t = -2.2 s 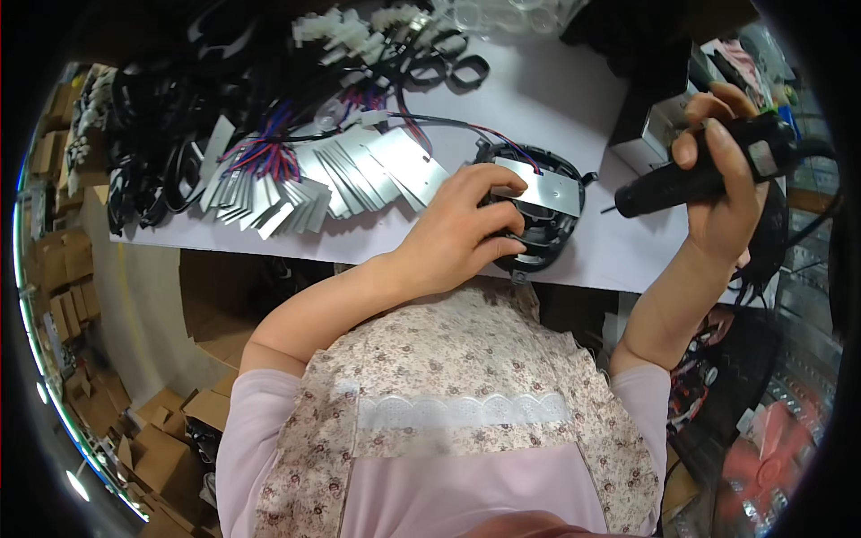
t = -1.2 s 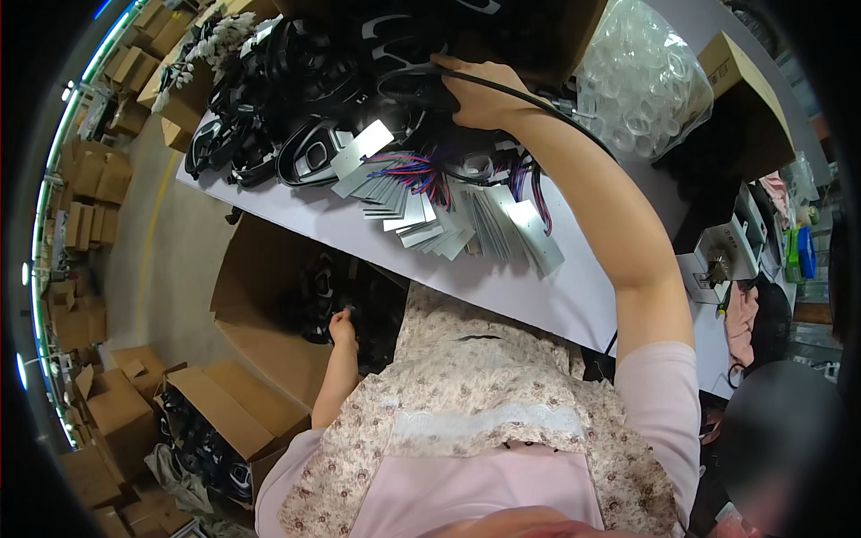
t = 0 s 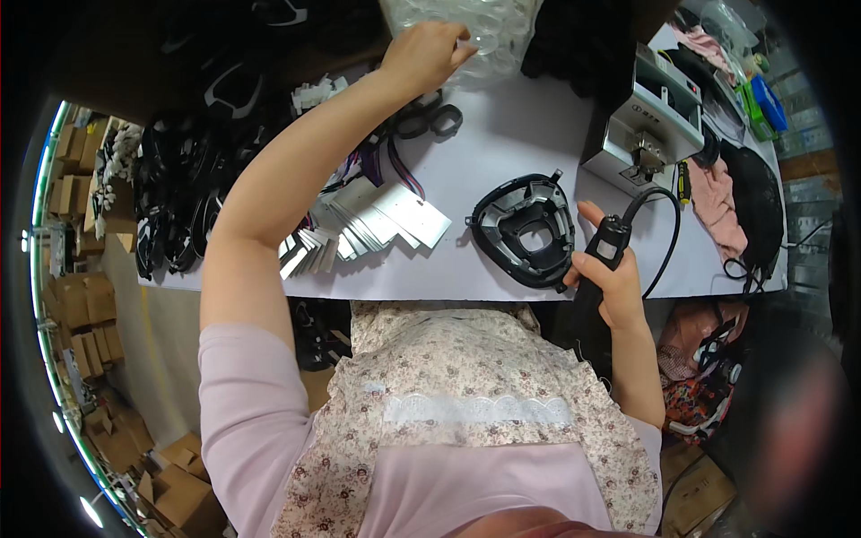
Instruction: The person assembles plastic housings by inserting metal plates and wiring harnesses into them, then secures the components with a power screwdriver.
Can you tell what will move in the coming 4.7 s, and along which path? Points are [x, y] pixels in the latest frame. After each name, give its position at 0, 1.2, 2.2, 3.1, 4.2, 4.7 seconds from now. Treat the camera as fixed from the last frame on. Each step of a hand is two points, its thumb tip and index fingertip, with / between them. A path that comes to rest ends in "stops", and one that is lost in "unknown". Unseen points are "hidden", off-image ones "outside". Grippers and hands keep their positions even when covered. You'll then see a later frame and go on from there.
black power screwdriver: [600, 262] [546, 287] [564, 274] [555, 265] [539, 289] [534, 296]
black plastic housing: [525, 231] [505, 218] [495, 215] [505, 220] [502, 223] [499, 226]
clear plastic lens: [464, 48] [503, 212] [501, 222] stops
black plastic ring: [445, 121] [445, 121] [469, 126] [539, 218] [503, 216] [504, 217]
left hand: [472, 52]/[465, 44] [500, 204]/[495, 194] [465, 118]/[459, 117] [518, 223]/[526, 196] [486, 210]/[483, 199] [483, 209]/[474, 202]
right hand: [577, 255]/[582, 210] [516, 302]/[510, 248] [528, 286]/[528, 234] [519, 283]/[527, 226] [519, 304]/[514, 248] [514, 306]/[510, 250]

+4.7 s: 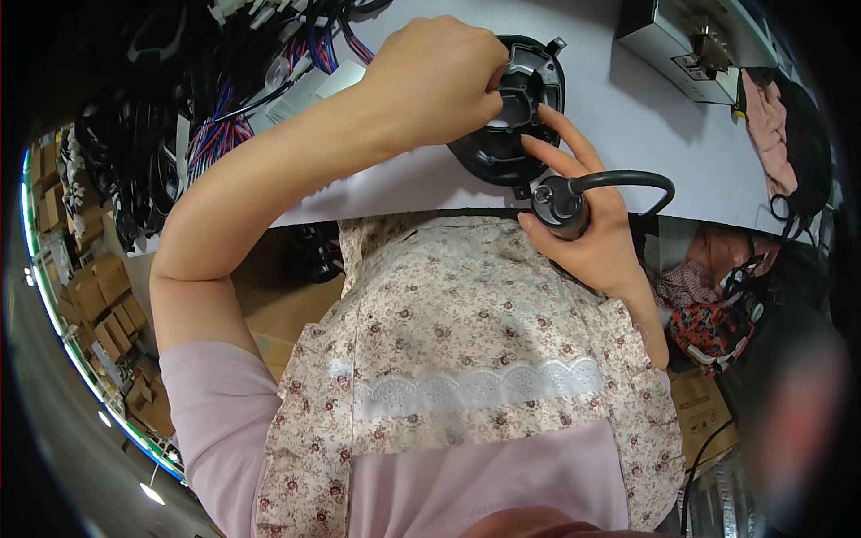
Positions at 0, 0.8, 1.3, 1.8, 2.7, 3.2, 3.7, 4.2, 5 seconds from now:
black power screwdriver: [560, 208] [532, 198] [581, 210] [588, 209] [580, 213] [576, 217] [580, 218] [580, 219] [806, 198]
metal plate with wiring harness: [343, 81] [343, 81] [343, 81] [375, 108] [468, 37] [522, 56] [520, 80] [516, 82] [527, 84]
left hand: [484, 90]/[471, 81] [498, 82]/[481, 73] [514, 140]/[514, 72] [347, 112]/[366, 74] [426, 87]/[435, 15] [483, 110]/[502, 51] [484, 127]/[513, 77] [487, 135]/[520, 80] [481, 136]/[509, 82]
right hand: [533, 219]/[526, 145] [519, 203]/[507, 125] [541, 203]/[550, 132] [547, 208]/[556, 138] [539, 210]/[550, 141] [541, 215]/[547, 140] stops

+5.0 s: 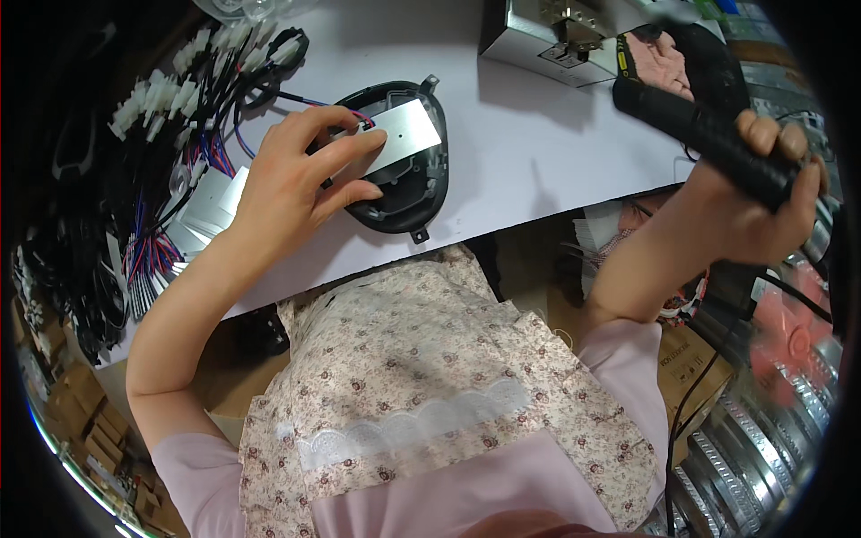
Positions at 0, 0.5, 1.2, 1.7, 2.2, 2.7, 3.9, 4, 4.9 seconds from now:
black power screwdriver: [713, 141] [676, 32] [491, 43] [403, 65] [695, 32] [706, 52] [327, 111] [304, 128] [306, 175]
black plastic housing: [387, 159] [387, 154] [388, 161] [387, 162] [388, 160] [386, 159] [380, 166] [383, 165] [387, 178]
metal plate with wiring harness: [386, 140] [386, 137] [383, 137] [380, 140] [383, 140] [384, 138] [365, 148] [369, 148] [372, 160]
left hand: [366, 195]/[379, 136] [365, 194]/[376, 134] [373, 185]/[383, 131] [374, 185]/[385, 133] [373, 189]/[382, 133] [366, 190]/[377, 131] [356, 176]/[347, 120] [358, 175]/[348, 120] [360, 191]/[337, 129]

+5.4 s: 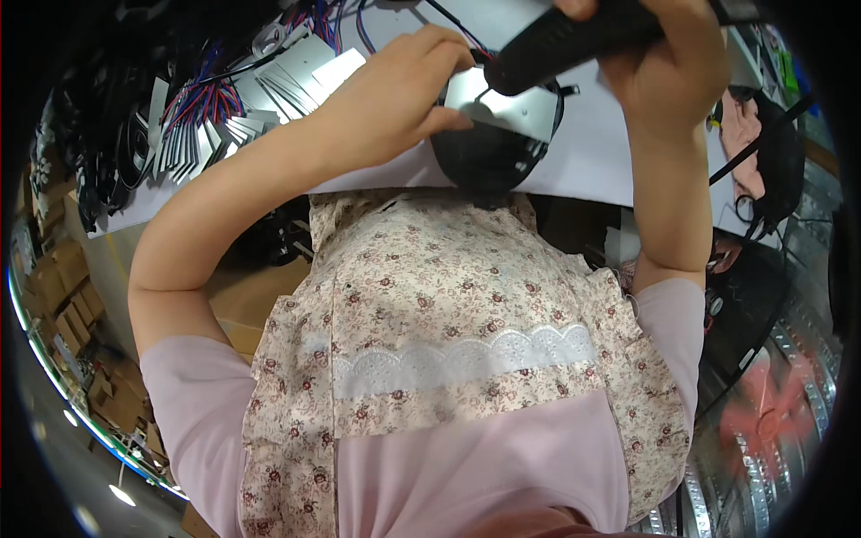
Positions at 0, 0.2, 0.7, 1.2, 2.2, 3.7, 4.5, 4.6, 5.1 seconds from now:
black power screwdriver: [592, 36] [627, 33] [635, 48] [632, 53] [682, 59] [293, 94] [132, 78] [136, 76] [113, 62]
black plastic housing: [495, 128] [497, 129] [495, 126] [496, 127] [495, 124] [52, 234] [278, 239] [284, 238] hidden
left hand: [457, 113]/[470, 59] [459, 127]/[478, 70] [458, 129]/[476, 67] [454, 130]/[477, 68] [472, 127]/[479, 63] [59, 282]/[43, 254] [295, 237]/[291, 238] [301, 234]/[297, 235] [169, 230]/[159, 230]

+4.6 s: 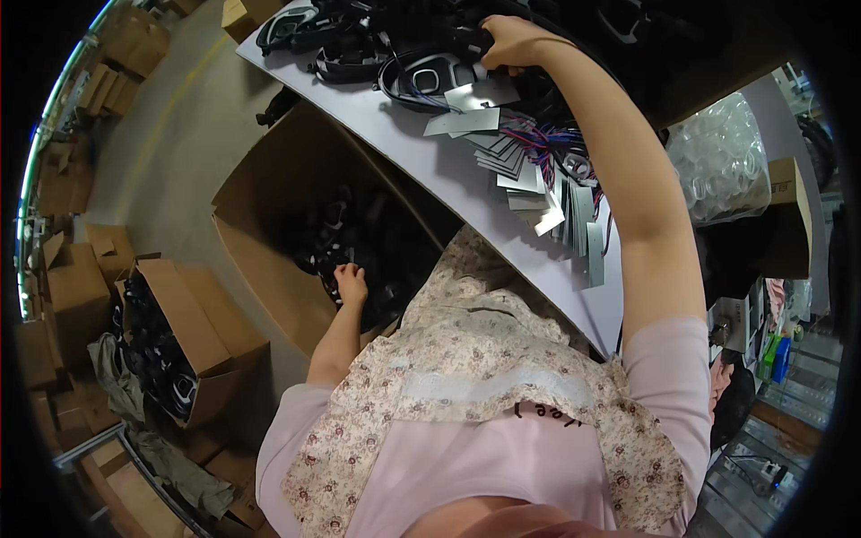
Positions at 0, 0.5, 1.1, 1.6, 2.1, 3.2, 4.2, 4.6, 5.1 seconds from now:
black power screwdriver: [472, 46] [491, 18] [531, 35] [791, 330] [701, 377] [638, 341] [646, 356] [655, 358] [659, 348]
black plastic housing: hidden hidden [484, 48] [659, 223] [655, 287] [630, 306] [643, 300] [635, 300] [633, 305]
clear plastic lens: hidden hidden hidden hidden hidden [685, 167] [674, 275] [648, 298] [651, 306]
left hand: [358, 267]/[353, 264] [358, 156]/[354, 145] [468, 58]/[477, 23] [616, 206]/[659, 203] [623, 331]/[658, 316] [671, 175]/[670, 161] [667, 267]/[667, 268] [638, 285]/[654, 292] [648, 299]/[664, 301]
right hand: [489, 64]/[480, 30] [511, 29]/[501, 3] [543, 61]/[532, 21] [777, 341]/[787, 335] [691, 371]/[708, 344] [620, 345]/[637, 312] [632, 352]/[642, 318] [648, 346]/[656, 320] [651, 334]/[658, 311]

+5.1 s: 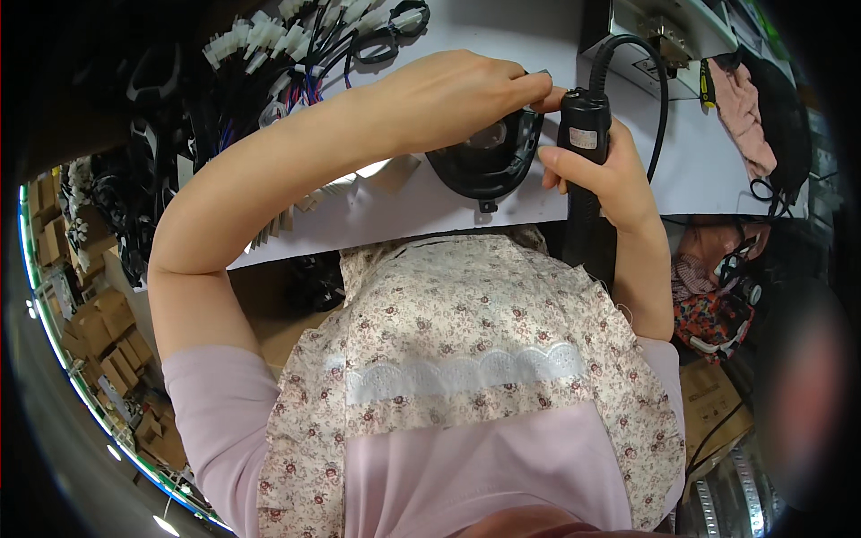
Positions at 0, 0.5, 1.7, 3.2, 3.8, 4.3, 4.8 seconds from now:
black power screwdriver: [583, 155] [571, 153] [560, 166] [578, 160] [570, 194] [591, 171] [562, 177]
black plastic ring: hidden hidden outside [484, 96] [484, 97] [475, 117] [481, 134]
left hand: [501, 109]/[526, 89] [480, 127]/[506, 88] outside [484, 124]/[502, 68] [491, 118]/[491, 79] [481, 152]/[486, 89] [477, 165]/[487, 109]
right hand: [542, 154]/[539, 105] [529, 162]/[531, 109] [531, 193]/[522, 135] [536, 184]/[528, 106] [528, 224]/[508, 130] [546, 194]/[535, 113] [531, 194]/[522, 134]

